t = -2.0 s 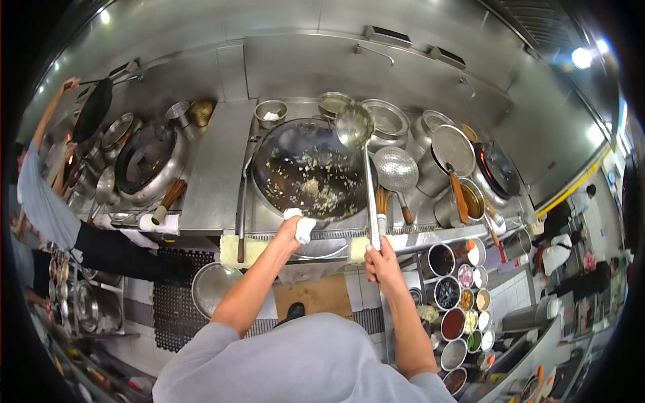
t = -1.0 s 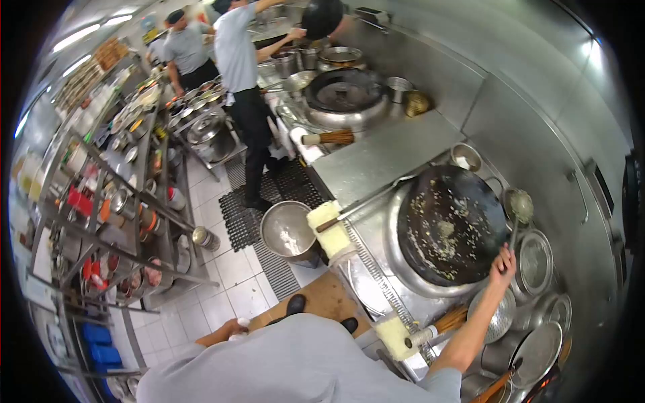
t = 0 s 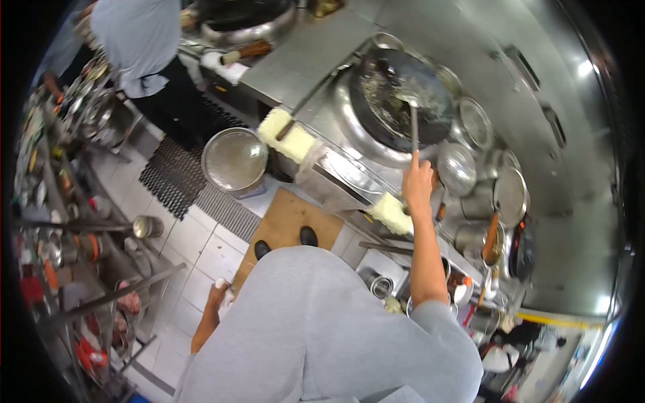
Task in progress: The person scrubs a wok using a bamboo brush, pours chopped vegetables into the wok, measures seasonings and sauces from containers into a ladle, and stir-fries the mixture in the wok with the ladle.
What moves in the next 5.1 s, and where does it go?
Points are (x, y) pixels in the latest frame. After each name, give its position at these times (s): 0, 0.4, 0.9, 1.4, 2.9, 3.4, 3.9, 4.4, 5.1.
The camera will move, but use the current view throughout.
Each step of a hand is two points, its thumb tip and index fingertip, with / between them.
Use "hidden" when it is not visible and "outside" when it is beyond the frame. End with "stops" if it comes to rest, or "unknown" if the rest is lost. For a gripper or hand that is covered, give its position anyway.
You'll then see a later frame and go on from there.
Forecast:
long steel ladle: (414, 126) (408, 138) (408, 138) hidden (473, 108) (462, 94) (467, 113) (422, 119) (454, 132)
white cloth: (226, 296) (239, 306) (252, 329) hidden hidden hidden hidden hidden hidden
left hand: (231, 282)/(229, 282) (243, 296)/(238, 295) (243, 324)/(242, 326) unknown
right hand: (409, 170)/(418, 152) (376, 219)/(365, 221) (347, 213)/(344, 213) (253, 237)/(248, 233) (457, 135)/(452, 135) (462, 100)/(458, 103) (481, 140)/(472, 134) (442, 155)/(426, 151) (419, 172)/(436, 160)

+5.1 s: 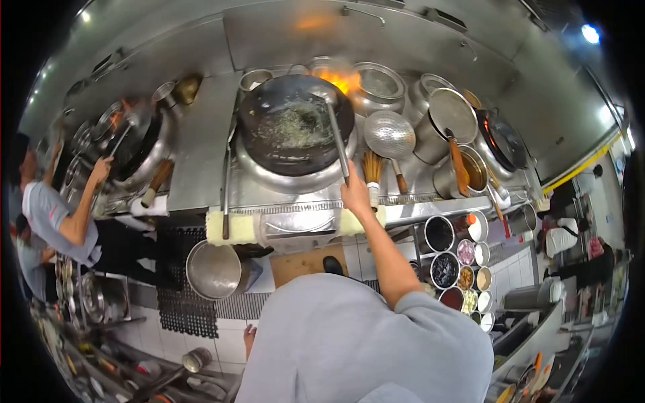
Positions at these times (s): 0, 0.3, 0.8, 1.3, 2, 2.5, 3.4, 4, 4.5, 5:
long steel ladle: (335, 131) (384, 163) (394, 178) (394, 178) (394, 178) (394, 178) (394, 178) (398, 177) (383, 76) (337, 73)
left hand: (255, 327)/(251, 322) (255, 328)/(250, 322) (265, 331)/(260, 328) (291, 352)/(287, 351) (272, 336)/(266, 329) (265, 332)/(260, 324) (267, 334)/(261, 327) (264, 329)/(258, 323) (268, 314)/(261, 307) (326, 349)/(325, 348)
right hand: (346, 180)/(351, 158) (378, 203)/(388, 189) (312, 171)/(308, 159) (262, 170)/(262, 159) (303, 178)/(306, 175) (310, 162)/(318, 161) (298, 168)/(303, 168) (386, 225)/(392, 223) (373, 107)/(375, 110) (347, 78)/(350, 81)

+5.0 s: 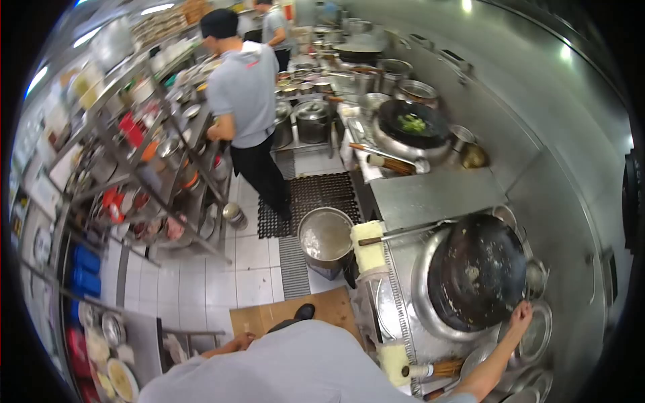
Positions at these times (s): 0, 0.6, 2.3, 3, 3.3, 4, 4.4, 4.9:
long steel ladle: (531, 292) (488, 314) (465, 334) (432, 300) (416, 287) (435, 299) (465, 307) (491, 337)
left hand: (257, 338)/(258, 337) (286, 283)/(289, 277) (297, 300)/(299, 295) (265, 315)/(265, 311) (278, 307)/(280, 303) (274, 307)/(275, 304) (278, 303)/(279, 300) (280, 304)/(284, 300)
right hand: (531, 303)/(528, 308) (486, 361)/(482, 362) (453, 374)/(462, 366) (435, 333)/(443, 327) (441, 318)/(432, 318) (448, 331)/(441, 326) (445, 337)/(459, 333) (435, 354)/(453, 355)

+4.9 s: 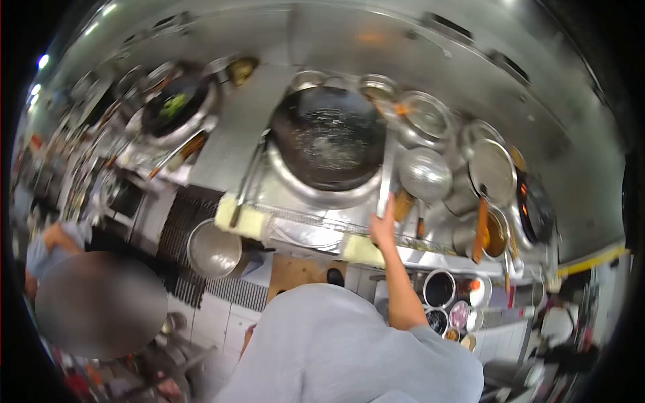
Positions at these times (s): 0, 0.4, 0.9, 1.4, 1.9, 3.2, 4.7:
long steel ladle: (389, 161) (418, 206) (414, 208) (413, 221) stops
bamboo wok brush: (401, 209) (401, 209) (401, 209) (336, 142) (340, 141) (310, 115) (325, 178)
left hand: (261, 326)/(259, 321) (255, 310)/(252, 304) (258, 320)/(255, 315) (264, 331)/(260, 327) (267, 335)/(263, 331) (269, 339)/(266, 336) (317, 202)/(313, 201)
right hand: (374, 215)/(387, 199) (386, 233)/(403, 222) (391, 223)/(399, 220) (343, 152)/(343, 139) (339, 155)/(340, 143) (316, 134)/(328, 116) (349, 199)/(350, 176)

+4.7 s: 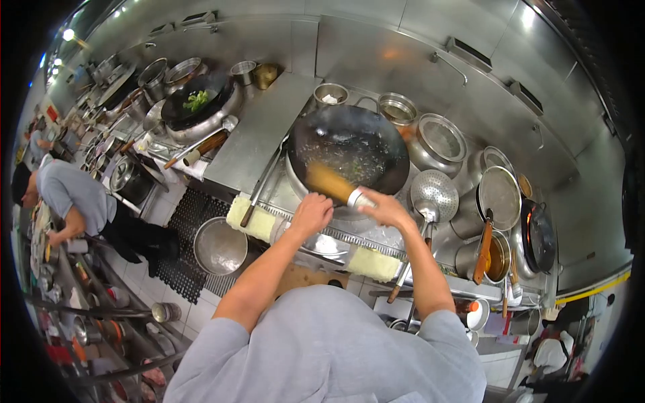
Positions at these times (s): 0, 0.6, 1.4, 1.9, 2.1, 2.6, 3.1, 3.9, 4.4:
black wok: (349, 154) (358, 159) (345, 169) (350, 145) (344, 149) (337, 150) (346, 148) stops
long steel ladle: (419, 240) (419, 240) (419, 240) (419, 240) (419, 240) (419, 240) (418, 241) (451, 173) (446, 158)
bamboo wok brush: (340, 188) (369, 218) (398, 228) (398, 234) stops
left hand: (332, 210)/(328, 209) (359, 187)/(350, 187) (344, 215)/(335, 220) (308, 172)/(302, 168) (292, 141)/(290, 135) (289, 134)/(288, 128) (307, 181)/(307, 172) (336, 227)/(338, 216) (347, 213)/(352, 191)
right hand: (363, 210)/(366, 189) (386, 229)/(380, 212) (392, 249)/(403, 240) (393, 285)/(401, 271) (401, 294)/(410, 282) (412, 293)/(419, 281) (394, 280)/(405, 270) (442, 192)/(443, 194) (449, 173)/(444, 170)

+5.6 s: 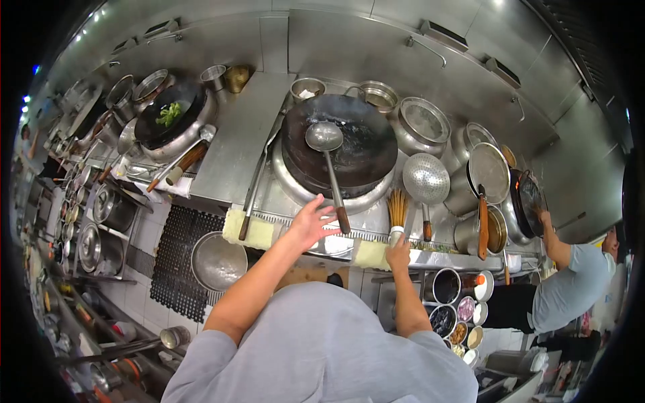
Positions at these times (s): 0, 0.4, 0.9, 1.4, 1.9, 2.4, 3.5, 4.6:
long steel ladle: (331, 169) (339, 161) (324, 167) (319, 152) (297, 160) (306, 163) (274, 156) (362, 167)
bamboo wok brush: (397, 217) (407, 168) (346, 146) (353, 134) (315, 131) (373, 139) (351, 176) (379, 148)
left hand: (319, 194)/(325, 198) (340, 180)/(343, 184) (304, 193)/(307, 192) (304, 192)/(299, 178) (229, 192)/(250, 173) (275, 190)/(271, 181) (251, 202)/(243, 193) (329, 203)/(339, 219)
right hand: (388, 243)/(402, 234) (405, 193)/(409, 187) (363, 145)/(370, 138) (366, 146)/(374, 142) (345, 137)/(345, 127) (397, 167)/(398, 147) (371, 201)/(376, 183) (385, 186)/(401, 169)

